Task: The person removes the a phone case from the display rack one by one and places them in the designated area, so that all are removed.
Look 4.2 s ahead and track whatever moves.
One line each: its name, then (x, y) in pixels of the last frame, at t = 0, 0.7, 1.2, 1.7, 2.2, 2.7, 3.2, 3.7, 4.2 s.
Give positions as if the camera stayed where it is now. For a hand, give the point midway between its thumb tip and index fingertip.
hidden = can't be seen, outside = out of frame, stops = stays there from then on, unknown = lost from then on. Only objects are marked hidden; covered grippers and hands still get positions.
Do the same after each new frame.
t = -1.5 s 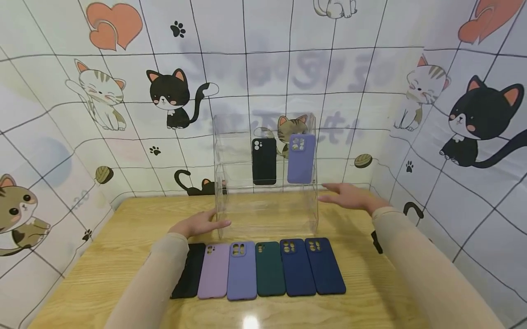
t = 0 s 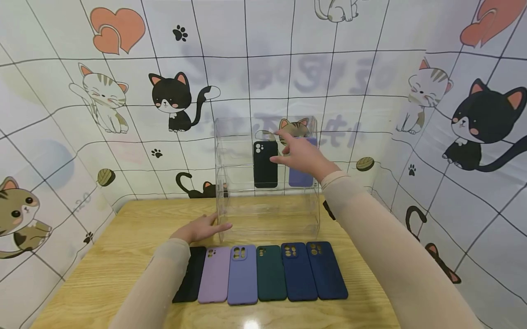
black phone case: (265, 164) (265, 164) (263, 165) (261, 162) (262, 160) (291, 169) (321, 192) (342, 229) (354, 256)
right hand: (276, 145) (271, 153) (271, 154) (271, 151) (272, 148) (301, 157) (332, 177) (352, 214) (360, 241)

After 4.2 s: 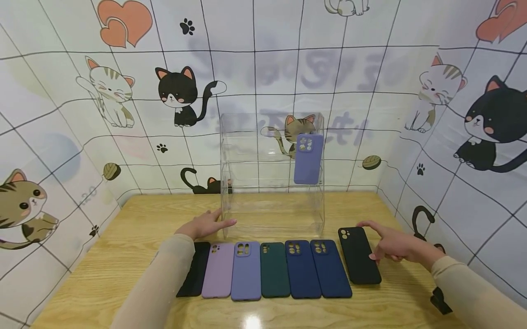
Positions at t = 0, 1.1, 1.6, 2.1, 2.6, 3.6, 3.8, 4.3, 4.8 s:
black phone case: (359, 255) (359, 267) stops
right hand: (366, 240) (365, 253) (365, 239) (355, 190) (345, 159) (319, 145) (319, 146) (318, 147) (311, 147)

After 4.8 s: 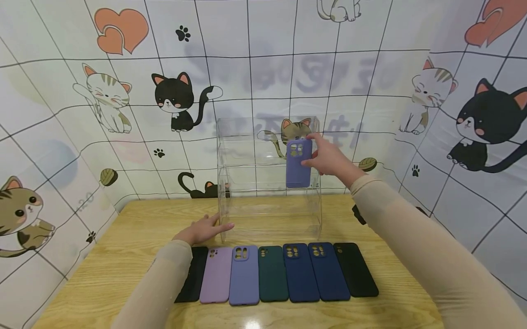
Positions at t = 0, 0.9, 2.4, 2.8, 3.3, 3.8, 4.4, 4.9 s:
lavender phone case: (299, 164) (295, 164) (296, 163) (295, 159) (307, 140) (326, 144) (343, 169) (358, 209)
right hand: (307, 150) (305, 151) (307, 152) (308, 148) (321, 129) (341, 131) (357, 154) (368, 192)

